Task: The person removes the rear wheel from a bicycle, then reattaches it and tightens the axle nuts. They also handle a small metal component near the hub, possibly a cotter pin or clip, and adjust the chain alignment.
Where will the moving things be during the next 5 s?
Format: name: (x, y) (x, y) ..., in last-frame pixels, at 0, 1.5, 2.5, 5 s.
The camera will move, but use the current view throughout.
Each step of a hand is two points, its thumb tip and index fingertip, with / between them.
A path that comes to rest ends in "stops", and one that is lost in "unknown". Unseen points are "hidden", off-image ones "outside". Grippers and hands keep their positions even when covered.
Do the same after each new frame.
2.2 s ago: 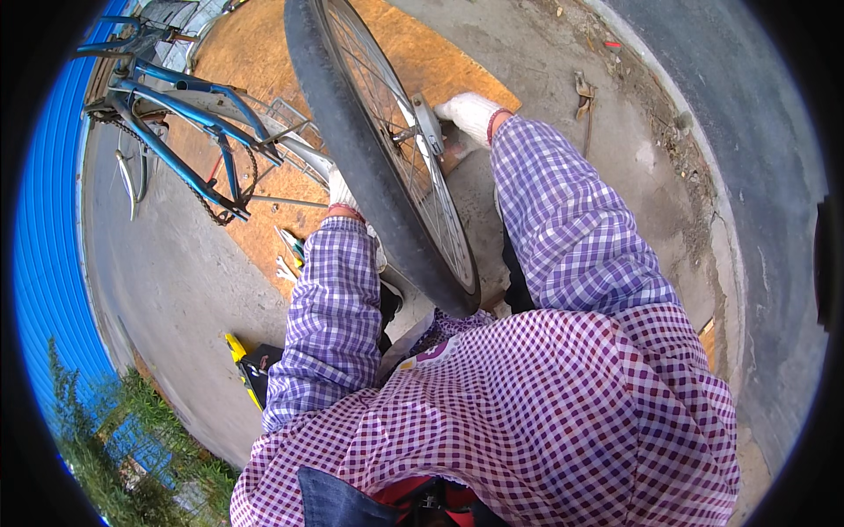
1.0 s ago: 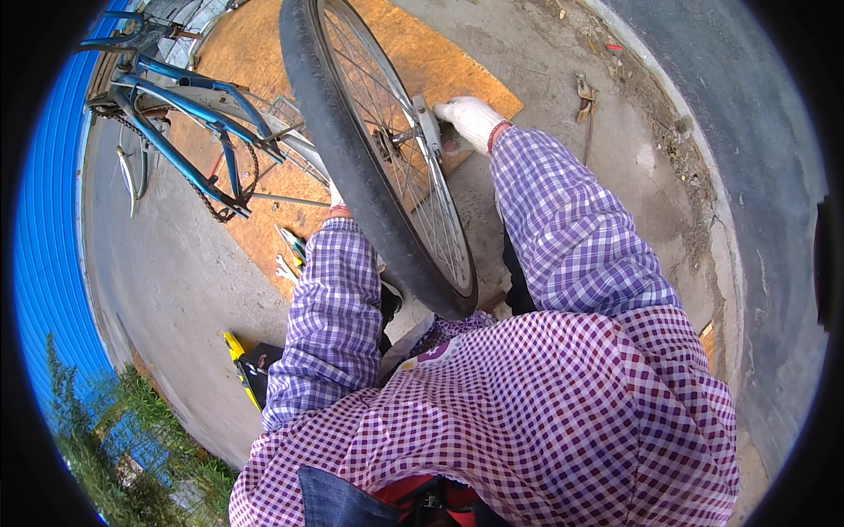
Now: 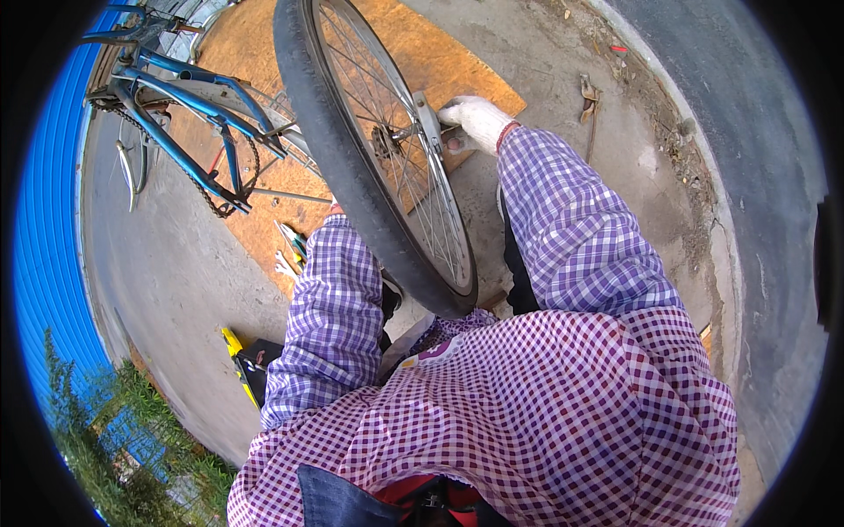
right hand: (438, 112)/(435, 124) (451, 90)/(448, 109) (437, 114)/(435, 123) (432, 113)/(434, 124)

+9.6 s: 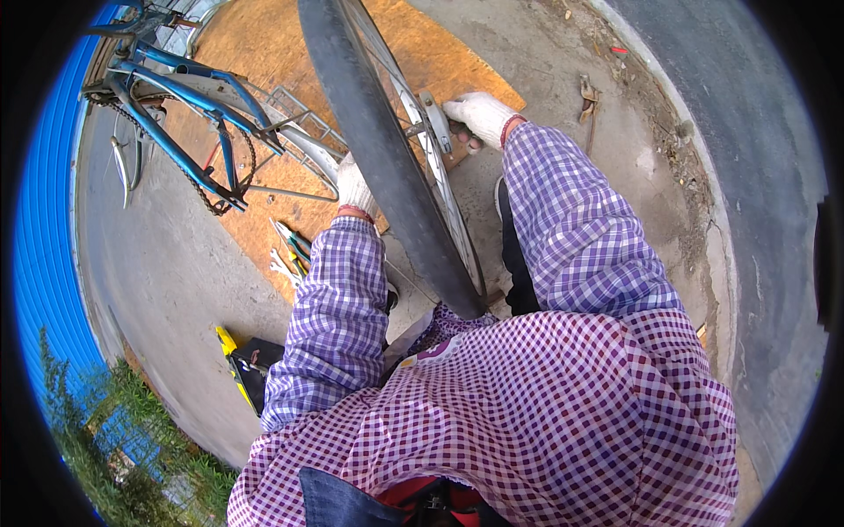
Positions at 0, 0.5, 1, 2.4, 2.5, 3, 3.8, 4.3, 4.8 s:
bicycle rear wheel: (396, 134) (387, 137) (379, 141) (387, 135) (385, 137) (387, 136) (384, 141) stops
left hand: (361, 148)/(379, 144) (352, 141)/(374, 144) (347, 147)/(370, 147) (350, 147)/(372, 142) (351, 144)/(370, 138) (352, 145)/(371, 138) (346, 152)/(367, 151) stops
right hand: (445, 106)/(452, 128) (439, 112)/(447, 126) (433, 116)/(441, 129) (438, 110)/(447, 125) (438, 111)/(447, 125) (441, 112)/(449, 124) (437, 115)/(445, 129) stops

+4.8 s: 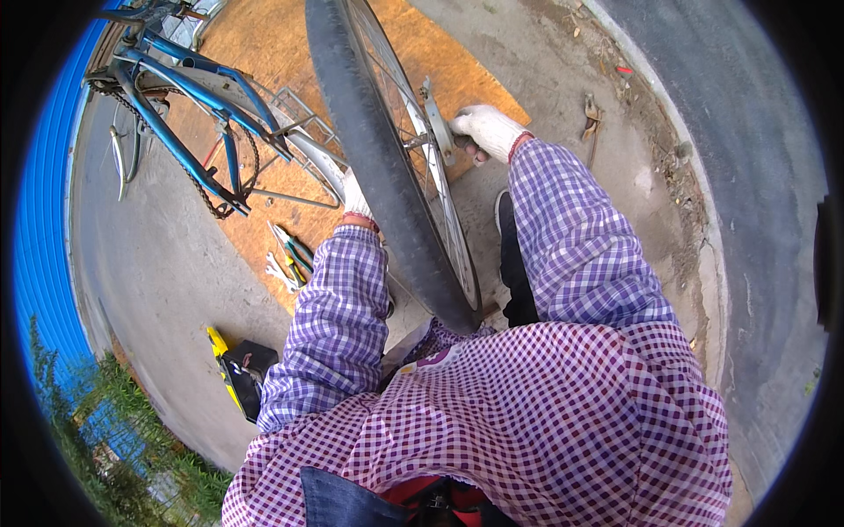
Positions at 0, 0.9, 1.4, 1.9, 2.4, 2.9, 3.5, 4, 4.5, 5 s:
bicycle rear wheel: (398, 146) (393, 144) (385, 147) (379, 152) (378, 149) (389, 151) (353, 198) (323, 232) (310, 242) (297, 242)
left hand: (362, 154)/(384, 148) (358, 151)/(378, 145) (356, 154)/(365, 154) (350, 156)/(364, 144) (347, 161)/(364, 156) (326, 146)/(341, 144) (313, 284)/(290, 212) (302, 319)/(290, 244) (310, 333)/(291, 256) (341, 452)/(273, 347)
right hand: (453, 126)/(459, 140) (422, 111)/(430, 90) (403, 112)/(415, 85) (409, 112)/(422, 94) (404, 132)/(424, 110) (415, 136)/(430, 127) (382, 162)/(393, 153) (354, 194)/(365, 174) (355, 213)/(367, 187) (359, 212)/(368, 176)

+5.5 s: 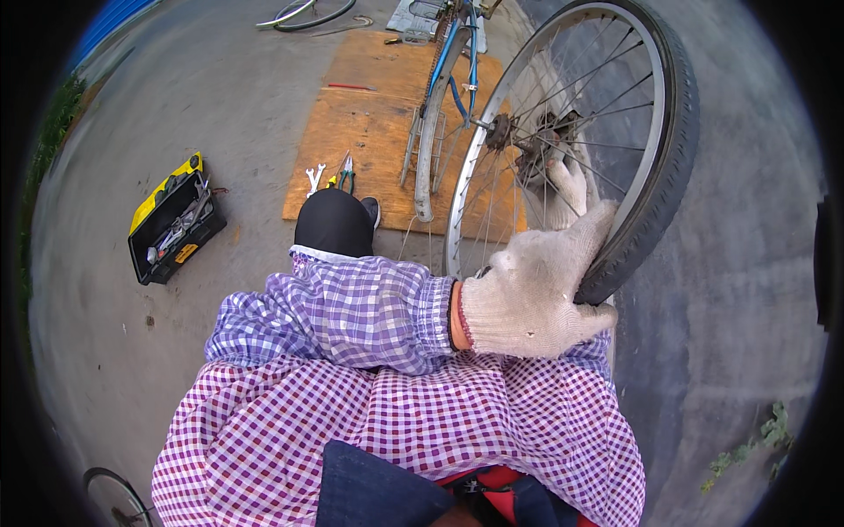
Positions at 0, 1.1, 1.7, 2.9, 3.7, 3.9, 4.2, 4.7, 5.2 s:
bicycle rear wheel: (547, 148) (625, 132) (624, 128) (686, 117) (658, 99) (661, 99) (659, 93) (624, 75) (623, 89)
thin brake cable: hidden hidden hidden hidden (678, 83) (675, 86) (670, 80) (644, 58) hidden
left hand: (599, 308)/(609, 202) (680, 322)/(684, 192) (673, 260)/(670, 195) (697, 164)/(687, 143) (668, 140)/(657, 117) (670, 131)/(659, 111) (669, 127)/(656, 105) (639, 109)/(624, 81) (670, 124)/(659, 102)
right hand: (553, 157)/(549, 137) (600, 144)/(592, 126) (621, 148)/(620, 129) (655, 121)/(652, 110) (640, 106)/(635, 101) (641, 110)/(636, 104) (634, 104)/(629, 94) (598, 108)/(593, 115) (617, 102)/(598, 102)

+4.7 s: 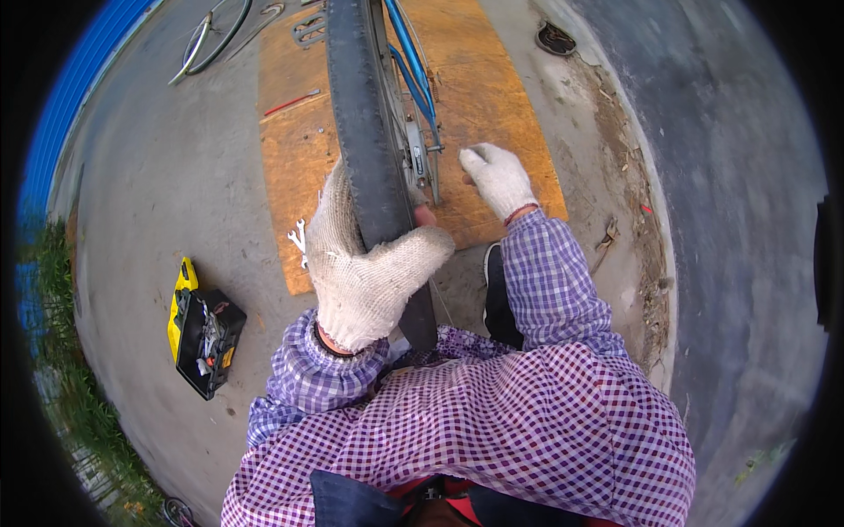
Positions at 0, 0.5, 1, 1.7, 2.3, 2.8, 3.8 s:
bicycle rear wheel: (382, 158) (472, 116) (458, 111) (322, 151) (324, 145) (337, 141) (332, 182)
left hand: (441, 230)/(399, 163) (566, 184)/(529, 129) (535, 172)/(488, 88) (298, 252)/(282, 162) (297, 242)/(280, 157) (336, 260)/(330, 178) (358, 305)/(339, 214)
right hand: (464, 152)/(471, 157) (501, 115)/(473, 130) (473, 93)/(443, 110) (385, 135)/(370, 147) (387, 137)/(373, 147) (390, 142)/(376, 151) (410, 179)/(395, 176)

